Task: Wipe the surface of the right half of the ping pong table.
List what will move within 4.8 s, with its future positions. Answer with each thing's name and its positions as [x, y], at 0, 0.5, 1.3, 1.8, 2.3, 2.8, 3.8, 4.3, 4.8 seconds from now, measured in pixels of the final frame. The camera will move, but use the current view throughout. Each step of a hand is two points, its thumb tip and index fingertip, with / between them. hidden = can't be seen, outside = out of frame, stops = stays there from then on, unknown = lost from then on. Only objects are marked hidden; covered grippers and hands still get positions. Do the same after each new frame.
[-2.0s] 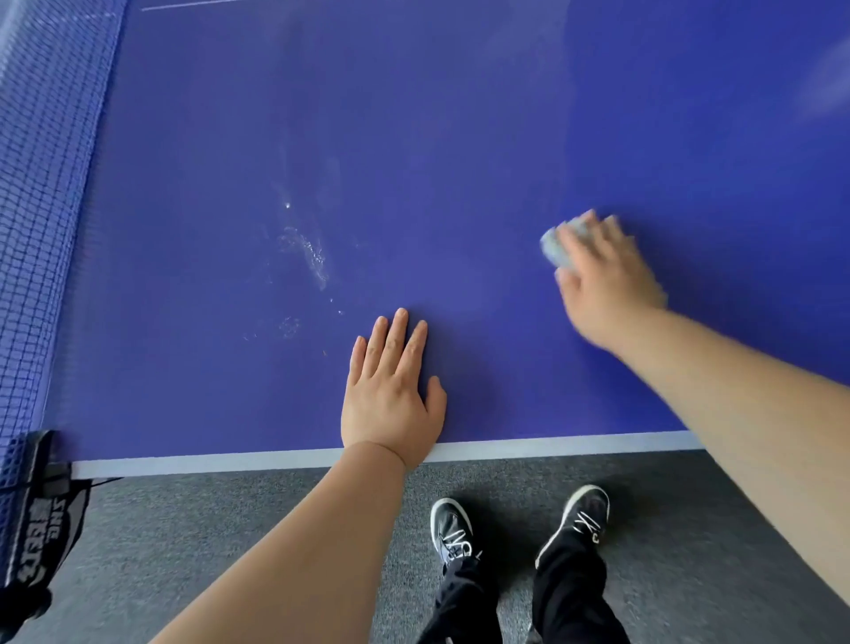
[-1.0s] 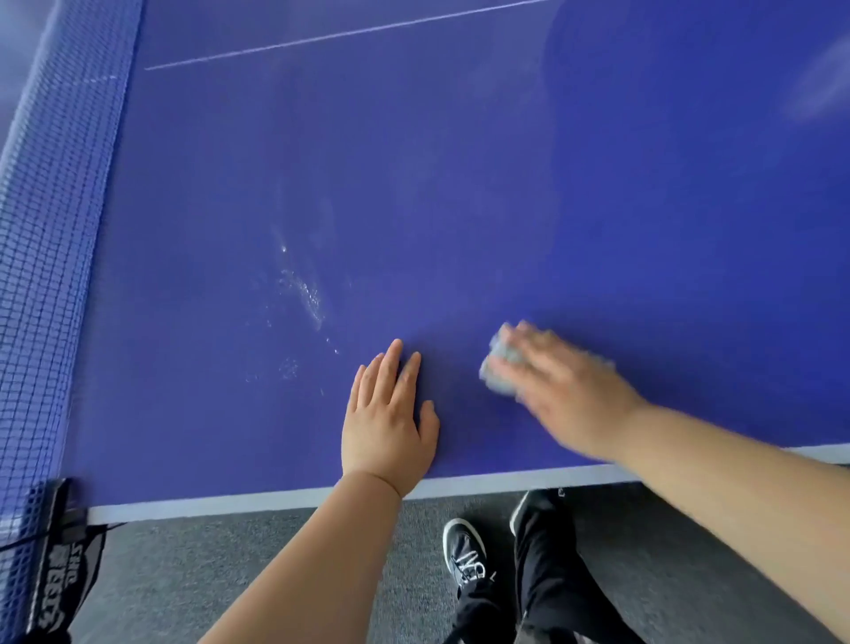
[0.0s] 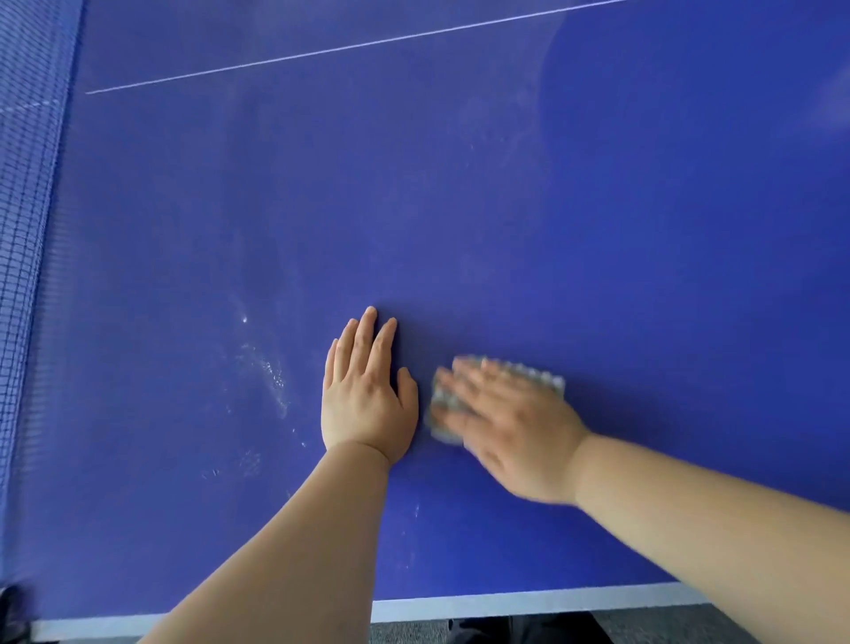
light blue-gray cleaning cloth: [491, 402] [520, 315] [501, 363] [491, 417] [494, 398] [498, 295] [551, 117] [541, 95] [506, 113]
left hand: [396, 370]/[384, 324] [396, 370]/[384, 325] [396, 369]/[385, 324] [396, 369]/[385, 324] [399, 369]/[386, 326] [401, 224]/[379, 189] stops
right hand: [471, 427]/[440, 398] [480, 352]/[471, 296] [497, 382]/[455, 368] [489, 448]/[446, 436] [484, 428]/[443, 420] [480, 322]/[449, 288] [521, 121]/[515, 90] [512, 96]/[507, 64] [481, 126]/[468, 90]

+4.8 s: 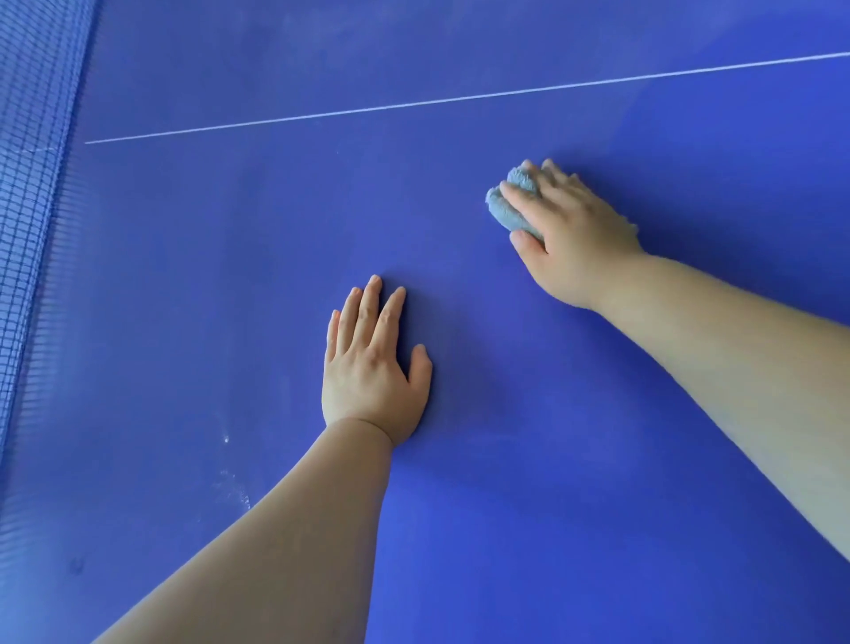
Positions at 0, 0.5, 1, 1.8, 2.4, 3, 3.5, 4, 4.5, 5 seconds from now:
light blue-gray cleaning cloth: [552, 216] [530, 303] [623, 214] [588, 139] [535, 159] [488, 190] [503, 194] [475, 236] [417, 226] [412, 225]
left hand: [412, 346]/[393, 291] [411, 347]/[392, 293] [429, 256]/[408, 220] [439, 227]/[413, 184] [441, 226]/[414, 182] [441, 228]/[418, 180] [442, 226]/[415, 182] [380, 266]/[374, 212] [343, 270]/[318, 222] [342, 268]/[318, 222]
right hand: [519, 230]/[508, 182] [521, 317]/[487, 280] [601, 220]/[584, 177] [557, 154]/[540, 121] [510, 178]/[488, 150] [470, 213]/[431, 164] [492, 213]/[454, 185] [459, 263]/[422, 241] [405, 251]/[372, 235] [399, 258]/[363, 238]

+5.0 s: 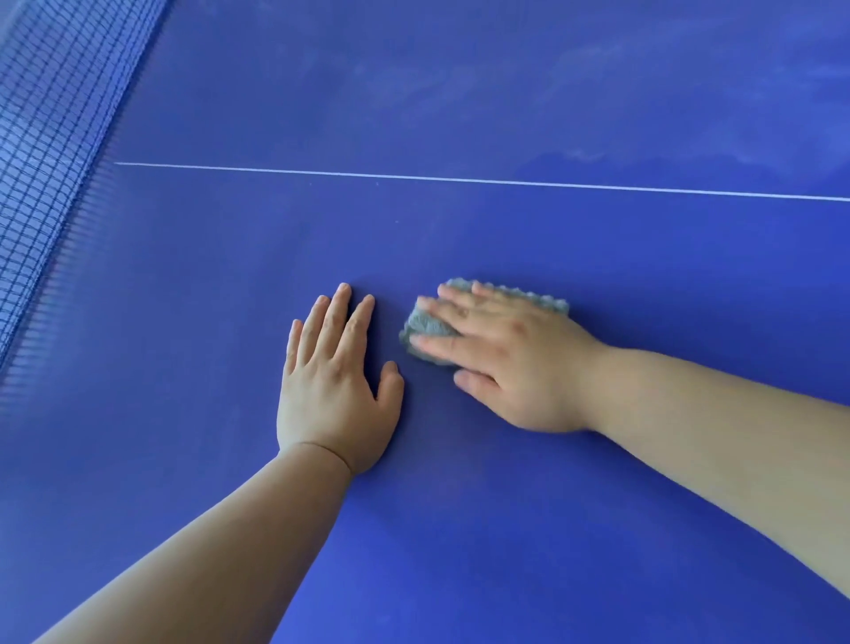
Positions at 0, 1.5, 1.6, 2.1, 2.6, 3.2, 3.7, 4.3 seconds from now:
light blue-gray cleaning cloth: [478, 324] [468, 469] [487, 422] [475, 412] [466, 385] [445, 535] [455, 489] [500, 553]
left hand: [386, 360]/[363, 297] [383, 361]/[361, 295] [384, 361]/[362, 295] [378, 355]/[360, 296] [371, 356]/[360, 296] [373, 356]/[359, 298] [295, 585]/[298, 499] [297, 581]/[298, 494]
right hand: [458, 363]/[417, 329] [460, 494]/[407, 457] [488, 435]/[439, 394] [464, 437]/[413, 427] [442, 406]/[403, 381] [428, 561]/[377, 526] [440, 506]/[400, 461] [488, 580]/[443, 522]

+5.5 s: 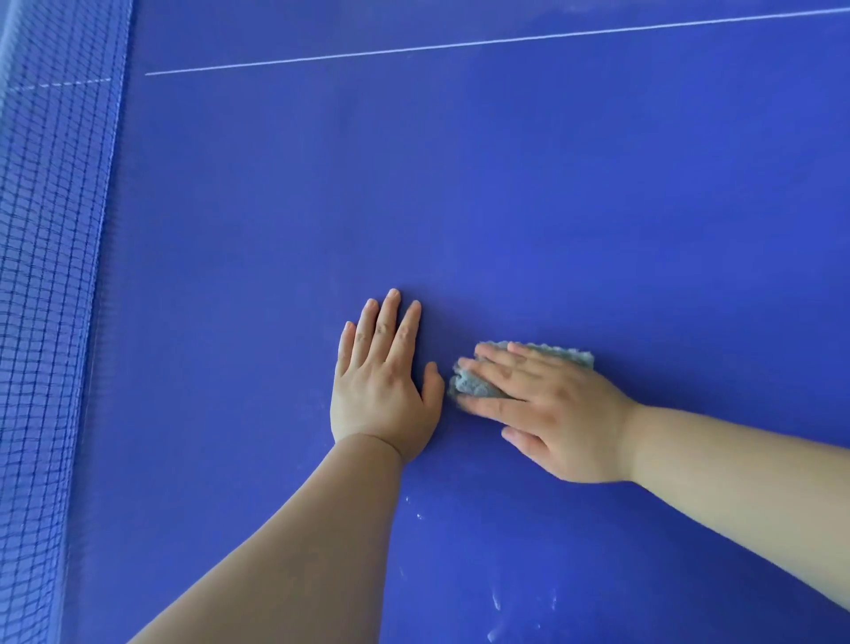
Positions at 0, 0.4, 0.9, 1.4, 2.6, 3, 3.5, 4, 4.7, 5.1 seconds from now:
light blue-gray cleaning cloth: [515, 373] [503, 294] [568, 353] [593, 385] [567, 496] [629, 458] [587, 476] [544, 525] [513, 557] [522, 516]
left hand: [424, 362]/[407, 303] [424, 363]/[405, 304] [424, 364]/[405, 306] [431, 511]/[421, 442] [428, 503]/[423, 436] [427, 503]/[422, 435] [428, 503]/[423, 435] [429, 507]/[422, 438] [330, 614]/[305, 539] [325, 608]/[305, 536]
right hand: [504, 415]/[461, 389] [488, 308]/[457, 273] [565, 373]/[520, 327] [590, 402]/[543, 352] [571, 517]/[519, 486] [623, 470]/[574, 424] [577, 485]/[538, 437] [538, 538]/[506, 499] [486, 569]/[460, 515] [515, 533]/[473, 478]

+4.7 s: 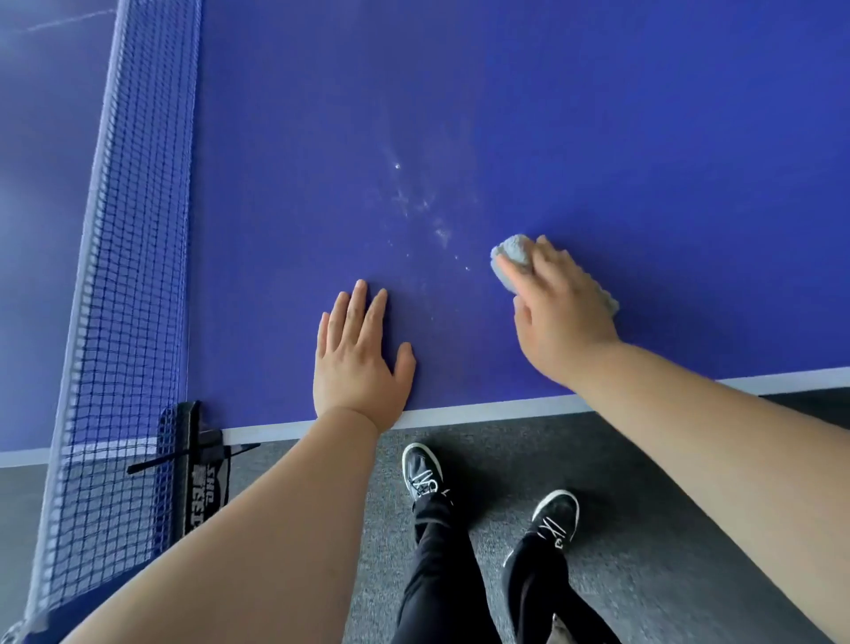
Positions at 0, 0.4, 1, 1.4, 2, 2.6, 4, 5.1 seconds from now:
light blue-gray cleaning cloth: [549, 281] [554, 250] [536, 238] [493, 264] [498, 248] [475, 218] [433, 283] [422, 244]
left hand: [401, 344]/[376, 295] [397, 343]/[375, 294] [394, 342]/[371, 292] [389, 342]/[368, 293] [390, 341]/[369, 293] [355, 261]/[334, 219] stops
right hand: [527, 300]/[502, 255] [549, 270]/[511, 227] [517, 253]/[493, 208] [501, 282]/[453, 253] [498, 261]/[455, 228] [470, 237]/[437, 199] [440, 297]/[395, 277] [431, 254]/[385, 252]

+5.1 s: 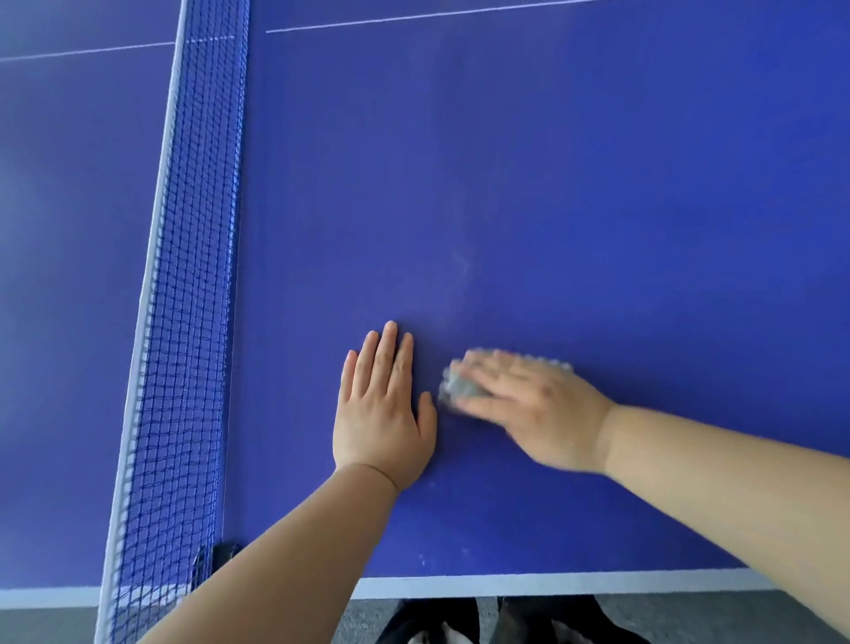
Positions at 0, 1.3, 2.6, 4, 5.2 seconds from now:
light blue-gray cleaning cloth: [501, 380] [578, 150] [500, 257] [562, 35] [457, 88]
left hand: [419, 392]/[398, 339] [423, 254]/[404, 209] [425, 252]/[407, 213] [443, 147]/[418, 113] [444, 148]/[409, 111]
right hand: [511, 392]/[459, 384] [570, 165]/[543, 120] [505, 281]/[455, 272] [552, 49]/[522, 13] [459, 105]/[412, 106]

